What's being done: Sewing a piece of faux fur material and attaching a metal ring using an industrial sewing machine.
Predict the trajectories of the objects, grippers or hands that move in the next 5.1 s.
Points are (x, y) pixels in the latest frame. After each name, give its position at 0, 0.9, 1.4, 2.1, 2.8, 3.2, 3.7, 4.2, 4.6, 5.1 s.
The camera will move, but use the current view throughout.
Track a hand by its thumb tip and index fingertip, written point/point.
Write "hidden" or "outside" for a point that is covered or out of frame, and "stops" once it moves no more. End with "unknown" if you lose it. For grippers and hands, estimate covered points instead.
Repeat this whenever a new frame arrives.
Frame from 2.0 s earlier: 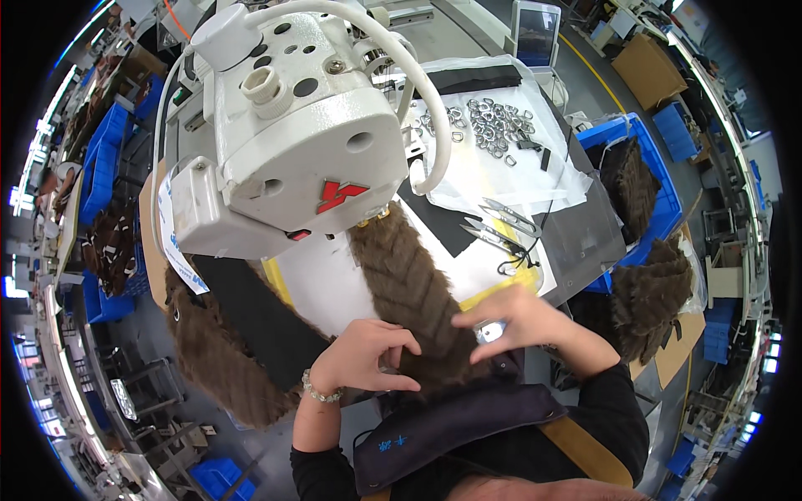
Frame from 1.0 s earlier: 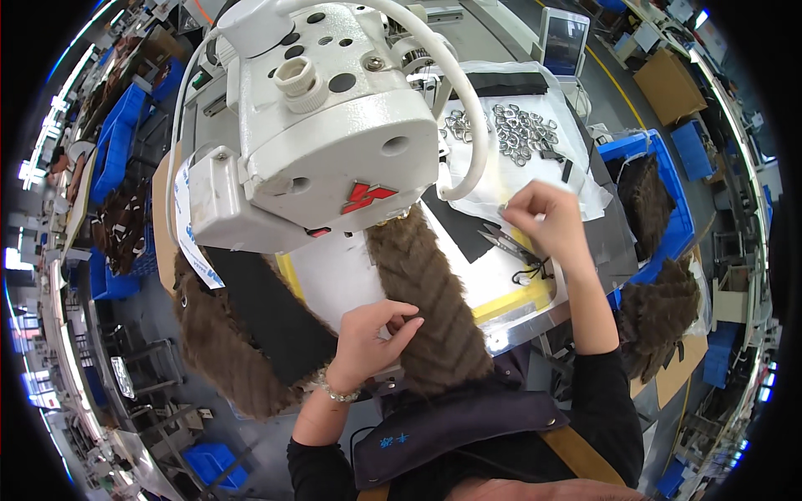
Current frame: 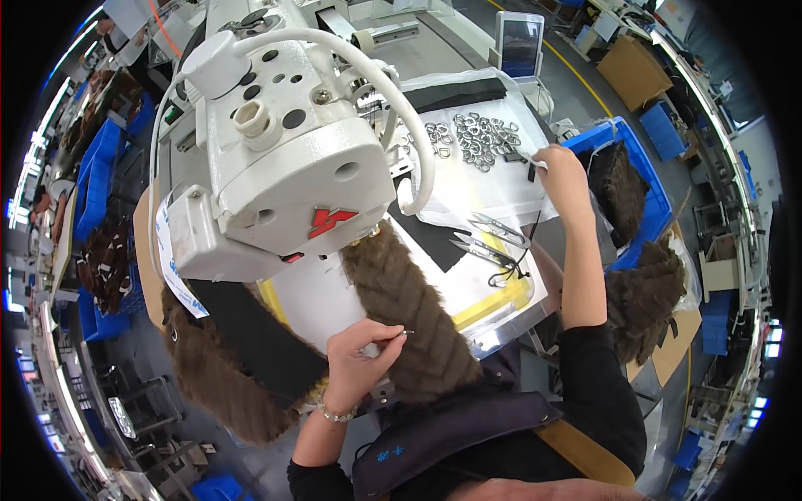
silver metal ring: (409, 332) (385, 321) (389, 327) (385, 329) (372, 244) (364, 245) stops
small black strap tab: (531, 172) (500, 204) (392, 342) (395, 343) (373, 238) hidden hidden hidden hidden hidden
left hand: (400, 337)/(399, 328) (384, 326)/(379, 315) (390, 335)/(383, 332) (395, 346)/(386, 343) (414, 332)/(411, 325) (407, 330)/(404, 317) (374, 299)/(351, 255) (371, 276)/(344, 233) stops
right hand: (538, 170)/(531, 161) (510, 224)/(505, 218) (413, 360)/(412, 353) (408, 354)/(407, 347) (388, 256)/(393, 254) (377, 250)/(379, 249) (380, 253)/(379, 250) stops

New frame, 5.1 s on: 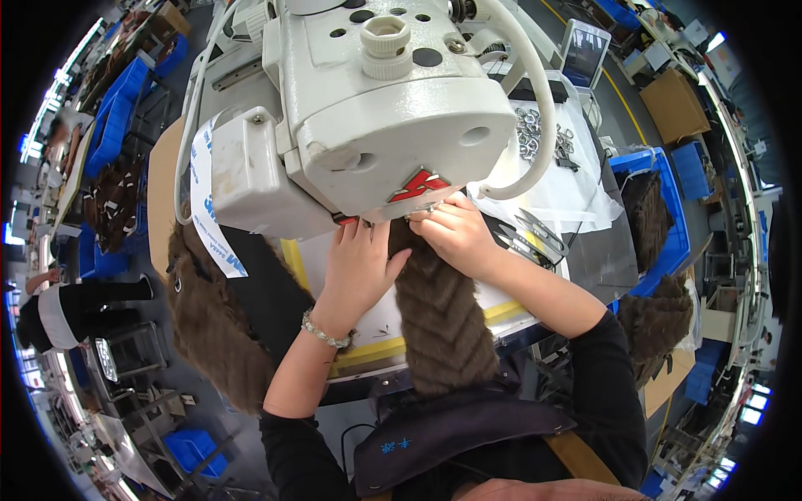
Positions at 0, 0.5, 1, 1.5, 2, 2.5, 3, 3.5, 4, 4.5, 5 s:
left hand: (404, 253)/(387, 206) (404, 250)/(402, 210) (405, 249)/(402, 215) (403, 250)/(400, 215) (401, 251)/(398, 214) (404, 253)/(397, 217) (405, 253)/(399, 215) (411, 246)/(402, 221) (406, 248)/(401, 224) (400, 250)/(396, 220) (392, 246)/(388, 214)
right hand: (424, 234)/(418, 227) (419, 228)/(418, 222) (422, 233)/(421, 223) (432, 232)/(424, 223) (428, 226)/(426, 220) (421, 222)/(418, 213) (419, 222)/(420, 211) (424, 229)/(418, 217) (438, 257)/(422, 221) (434, 255)/(422, 217) (426, 254)/(417, 213)

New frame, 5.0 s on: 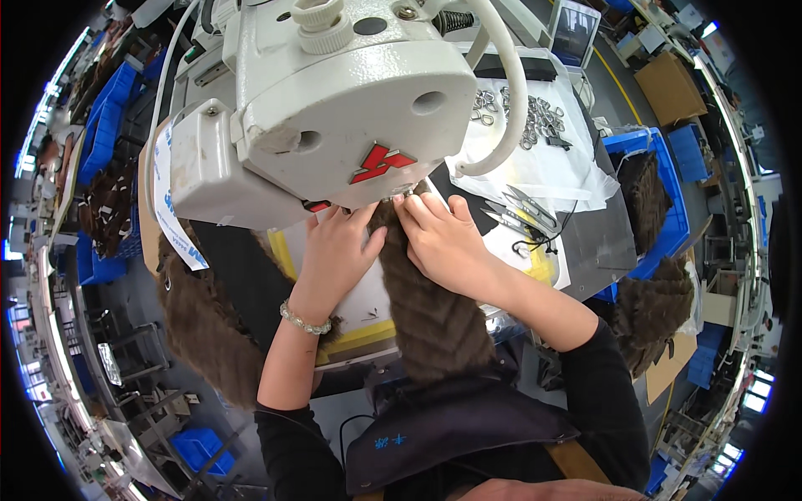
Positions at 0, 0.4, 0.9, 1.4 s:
left hand: (379, 231)/(374, 200) (372, 230)/(367, 195) (375, 232)/(373, 200) (370, 288)/(353, 229)
right hand: (415, 238)/(402, 197) (396, 244)/(396, 198) (401, 255)/(398, 203) (421, 255)/(414, 197)

